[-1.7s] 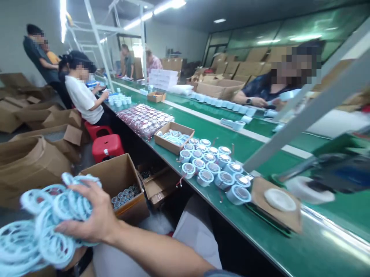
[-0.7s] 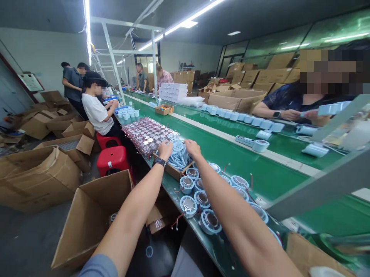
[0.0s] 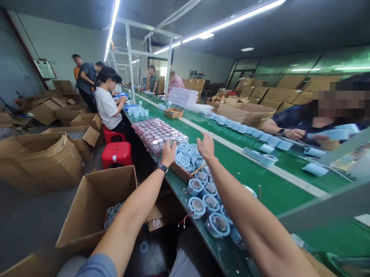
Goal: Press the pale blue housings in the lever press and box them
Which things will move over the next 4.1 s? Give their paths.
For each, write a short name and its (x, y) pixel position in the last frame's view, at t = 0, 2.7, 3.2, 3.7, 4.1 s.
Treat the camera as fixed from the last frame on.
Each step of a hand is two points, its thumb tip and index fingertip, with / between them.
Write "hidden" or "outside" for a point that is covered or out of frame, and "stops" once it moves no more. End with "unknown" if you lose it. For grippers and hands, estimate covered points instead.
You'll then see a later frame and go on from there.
pale blue plastic ring: (143, 247) hidden hidden (134, 257) (137, 219)

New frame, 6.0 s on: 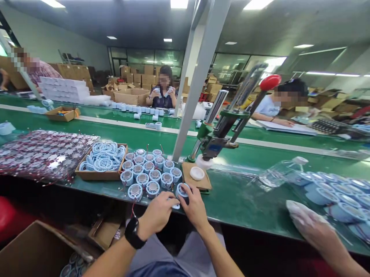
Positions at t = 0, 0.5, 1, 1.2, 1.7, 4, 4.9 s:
pale blue plastic ring: (176, 205) (178, 202) (189, 203) (184, 199) (192, 199) hidden hidden
pale blue housing with wires: (183, 192) (221, 207) (220, 203) (216, 204) (190, 204) (200, 171) hidden
pale blue housing with wires: (153, 189) (153, 189) (153, 189) (153, 189) (153, 189) (154, 190) (166, 191)
left hand: (168, 204)/(181, 203) (180, 212)/(183, 192) (188, 214)/(192, 195) (181, 207)/(187, 188) (188, 206)/(187, 183) (159, 202)/(162, 188) (163, 199)/(173, 195)
right hand: (179, 194)/(179, 185) (225, 211)/(218, 200) (217, 206)/(218, 194) (217, 206)/(218, 194) (194, 208)/(197, 191) (269, 118)/(295, 91) unknown

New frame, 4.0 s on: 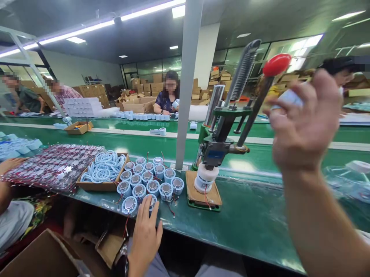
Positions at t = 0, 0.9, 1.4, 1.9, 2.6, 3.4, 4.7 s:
pale blue housing with wires: (203, 182) hidden hidden hidden (274, 211) stops
pale blue housing with wires: (150, 202) (164, 204) (167, 207) (165, 205) (177, 210) (183, 215) (211, 220)
left hand: (155, 217)/(159, 201) (160, 214)/(172, 209) (162, 217)/(172, 215) (128, 192)/(135, 183) (105, 167)/(104, 165) (152, 204)/(155, 199) (163, 218)/(163, 203)

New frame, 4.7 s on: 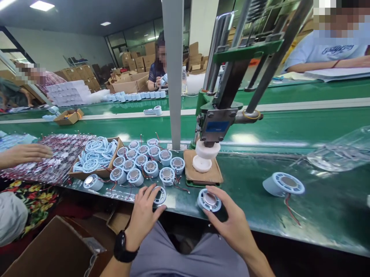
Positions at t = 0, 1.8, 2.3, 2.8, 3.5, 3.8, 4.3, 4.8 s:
pale blue housing with wires: (209, 201) (196, 156) (203, 161) (203, 161) (223, 160) (231, 159) (246, 163) (246, 163)
pale blue housing with wires: (167, 176) (167, 176) (167, 176) (167, 177) (165, 185) (165, 185) (165, 183) (194, 199)
left hand: (160, 202)/(159, 188) (204, 162)/(199, 148) (181, 157)/(176, 140) (170, 184)/(173, 173) (116, 159)/(126, 150) (98, 155)/(102, 155) (105, 151)/(107, 149) (165, 207)/(167, 190)
right hand: (206, 206)/(206, 190) outside unknown

